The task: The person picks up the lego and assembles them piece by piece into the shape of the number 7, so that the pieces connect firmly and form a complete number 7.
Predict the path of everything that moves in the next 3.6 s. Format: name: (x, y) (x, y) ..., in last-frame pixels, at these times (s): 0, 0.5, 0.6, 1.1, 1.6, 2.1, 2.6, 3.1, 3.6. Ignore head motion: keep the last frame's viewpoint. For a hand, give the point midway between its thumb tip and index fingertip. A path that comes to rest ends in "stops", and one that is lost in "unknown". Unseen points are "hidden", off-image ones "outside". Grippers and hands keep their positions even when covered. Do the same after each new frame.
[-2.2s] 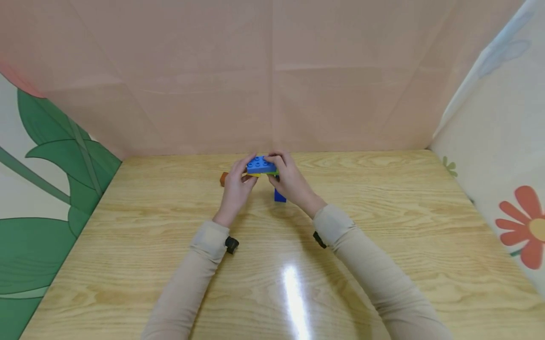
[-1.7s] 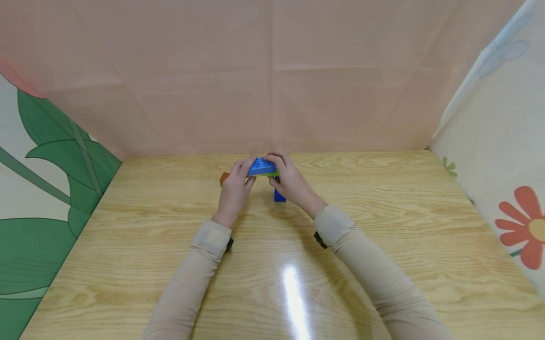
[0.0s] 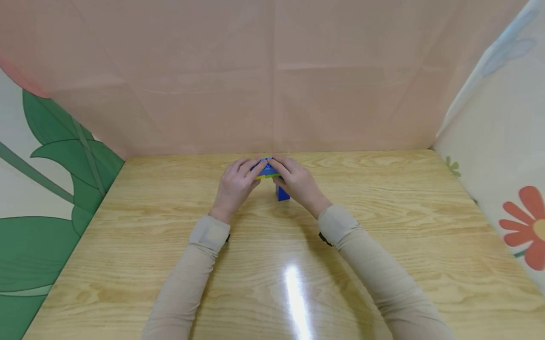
left hand: (274, 170) (274, 169) (274, 170) (274, 169) (273, 167) (271, 167) (264, 165) (238, 163) (235, 173)
right hand: (281, 169) (281, 168) (281, 168) (282, 168) (287, 167) (297, 167) stops

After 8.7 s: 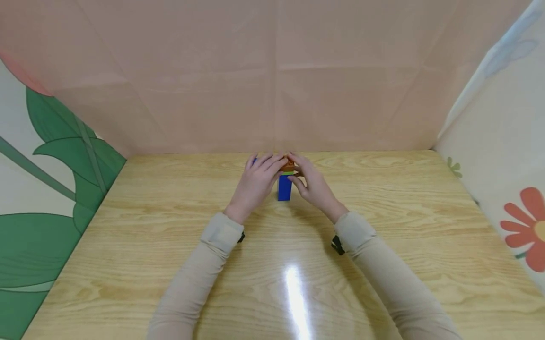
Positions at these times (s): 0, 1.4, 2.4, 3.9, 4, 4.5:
blue, green and yellow lego assembly: (284, 180) (285, 181) (280, 176) (285, 182) (285, 184) (285, 193)
small brown lego brick: (289, 165) (289, 166) (285, 163) (285, 165) (286, 166) (285, 177)
left hand: (294, 167) (293, 167) (283, 164) (266, 166) (266, 167) (266, 179)
right hand: (299, 166) (298, 167) (297, 168) (301, 165) (300, 166) (300, 178)

